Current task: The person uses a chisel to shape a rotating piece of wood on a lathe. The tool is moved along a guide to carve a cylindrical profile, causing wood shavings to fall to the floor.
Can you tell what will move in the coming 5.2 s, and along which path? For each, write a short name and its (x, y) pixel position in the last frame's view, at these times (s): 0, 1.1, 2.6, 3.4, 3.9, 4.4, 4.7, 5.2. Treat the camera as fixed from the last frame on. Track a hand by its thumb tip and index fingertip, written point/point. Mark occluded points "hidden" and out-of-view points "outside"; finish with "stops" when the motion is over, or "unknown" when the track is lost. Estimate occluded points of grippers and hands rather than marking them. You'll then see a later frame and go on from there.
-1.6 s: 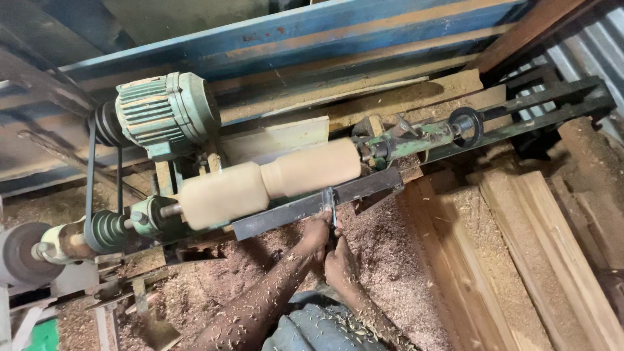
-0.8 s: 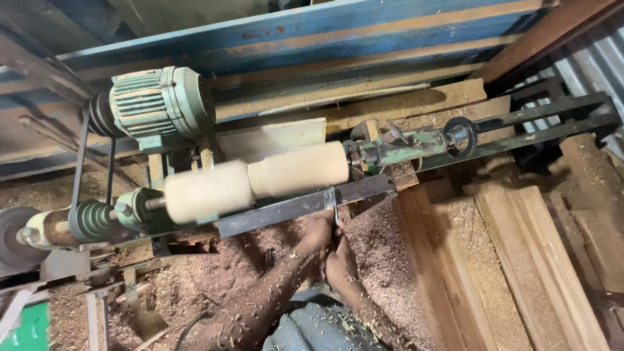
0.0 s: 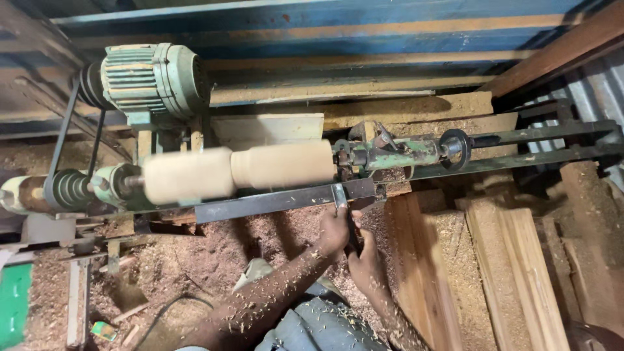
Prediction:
metal chisel with dark handle: (349, 225) (354, 220) (331, 222) (325, 225) (319, 225) (313, 225) (309, 225) (301, 228)
left hand: (341, 207)/(350, 212) (350, 203)/(354, 204) (328, 203)/(337, 208) (324, 209)/(332, 216) (315, 207)/(324, 213) (311, 205)/(317, 212) (309, 210)/(313, 214) (303, 208)/(308, 217)
right hand: (350, 250)/(356, 231) (360, 236)/(356, 217) (338, 242)/(333, 236) (329, 247)/(327, 232) (321, 245)/(313, 233) (315, 245)/(313, 229) (311, 248)/(308, 228) (299, 248)/(296, 231)

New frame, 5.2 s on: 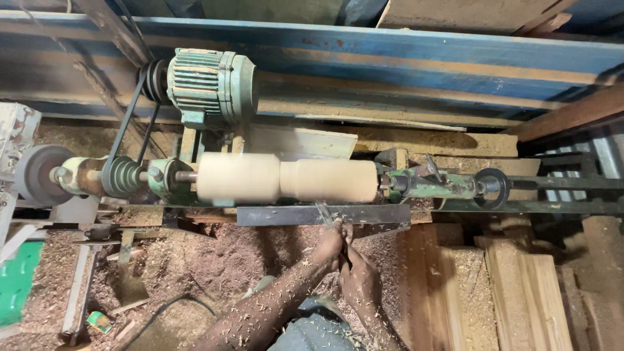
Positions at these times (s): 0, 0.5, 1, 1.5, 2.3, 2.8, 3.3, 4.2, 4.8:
metal chisel with dark handle: (340, 241) (333, 241) (328, 241) (320, 243) (331, 254) (376, 251) (398, 245) (385, 241) (377, 243)
left hand: (338, 222)/(342, 232) (334, 221)/(338, 230) (330, 221)/(332, 229) (323, 221)/(325, 231) (328, 226)/(334, 235) (375, 225)/(379, 232) (391, 220)/(397, 231) (371, 218)/(377, 226) (367, 219)/(371, 225)
right hand: (346, 261)/(344, 243) (338, 263)/(338, 245) (331, 262)/(332, 243) (321, 264)/(325, 245) (507, 192)/(542, 195) (498, 181)/(517, 168) (412, 272)/(411, 252) (404, 261)/(399, 256) (393, 266)/(392, 250)

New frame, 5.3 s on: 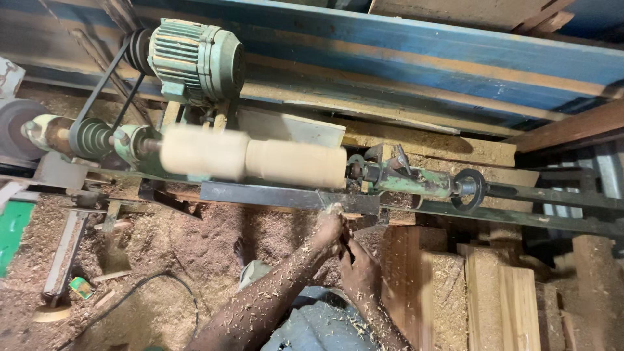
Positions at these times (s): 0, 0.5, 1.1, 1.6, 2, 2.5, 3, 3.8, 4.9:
metal chisel with dark handle: (341, 231) (338, 232) (329, 229) (323, 227) (314, 228) (307, 228) (300, 231) (276, 230) (272, 223)
left hand: (341, 208)/(346, 217) (339, 209)/(342, 216) (330, 206)/(333, 216) (324, 207)/(328, 213) (319, 205)/(322, 213) (315, 205)/(318, 214) (310, 208)/(310, 219) (287, 206)/(288, 215) (273, 204)/(277, 218)
right hand: (347, 252)/(348, 242) (343, 252)/(342, 240) (332, 249)/(335, 235) (324, 250)/(328, 236) (309, 247)/(314, 234) (300, 249)/(309, 237) (293, 253)/(300, 241) (265, 250)/(275, 239) (259, 248)/(263, 238)

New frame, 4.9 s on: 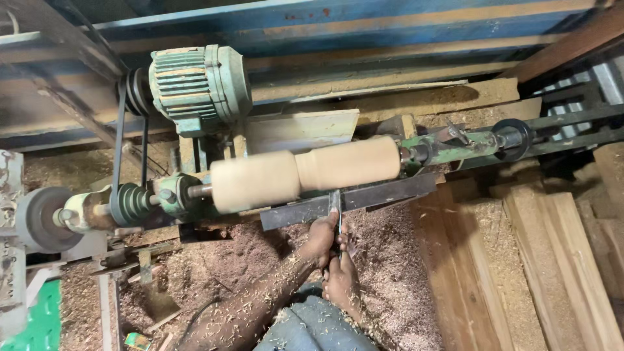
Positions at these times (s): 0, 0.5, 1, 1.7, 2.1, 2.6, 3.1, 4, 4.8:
metal chisel with dark handle: (338, 230) (353, 227) (372, 224) (385, 219) (390, 217) (393, 214) (401, 211) (393, 215) (367, 224)
left hand: (333, 212)/(344, 225) (348, 209)/(358, 220) (368, 203)/(377, 216) (383, 198)/(392, 210) (385, 201)/(392, 212) (386, 199)/(394, 211) (393, 196)/(405, 212) (389, 194)/(398, 207) (364, 206)/(373, 214)
right hand: (334, 258)/(331, 247) (348, 256)/(346, 250) (369, 251)/(364, 245) (385, 246)/(381, 244) (392, 239)/(380, 241) (395, 245)/(391, 245) (404, 236)/(407, 229) (392, 243)/(387, 239) (367, 251)/(365, 244)

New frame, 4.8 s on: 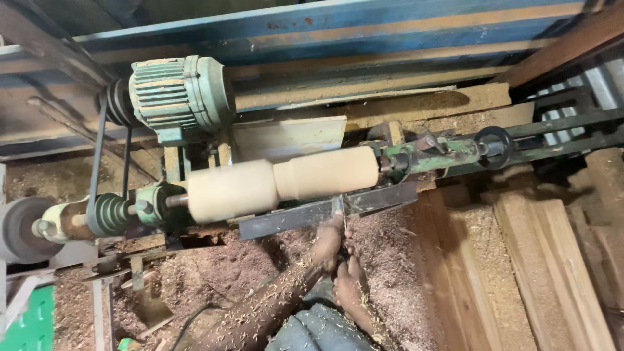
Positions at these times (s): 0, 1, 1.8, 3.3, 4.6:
metal chisel with dark handle: (343, 234) (310, 239) (311, 238) (341, 232) (365, 228)
left hand: (340, 215)/(349, 224) (303, 220)/(314, 230) (305, 220)/(314, 236) (337, 216)/(344, 229) (359, 210)/(368, 225)
right hand: (343, 262)/(341, 254) (303, 263)/(302, 260) (305, 266)/(305, 258) (338, 260)/(332, 264) (363, 256)/(357, 258)

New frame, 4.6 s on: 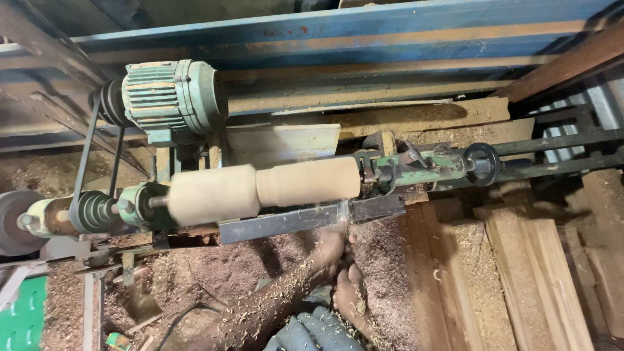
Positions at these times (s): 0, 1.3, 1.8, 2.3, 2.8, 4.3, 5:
left hand: (342, 222)/(351, 238) (357, 215)/(364, 227) (356, 220)/(361, 233) (341, 223)/(345, 238) (338, 228)/(346, 230) (344, 233)/(355, 241) (337, 231)/(350, 238)
right hand: (343, 268)/(338, 270) (354, 265)/(350, 264) (353, 262)/(346, 262) (341, 270)/(340, 269) (335, 270)/(331, 269) (359, 260)/(357, 270) (351, 258)/(349, 261)

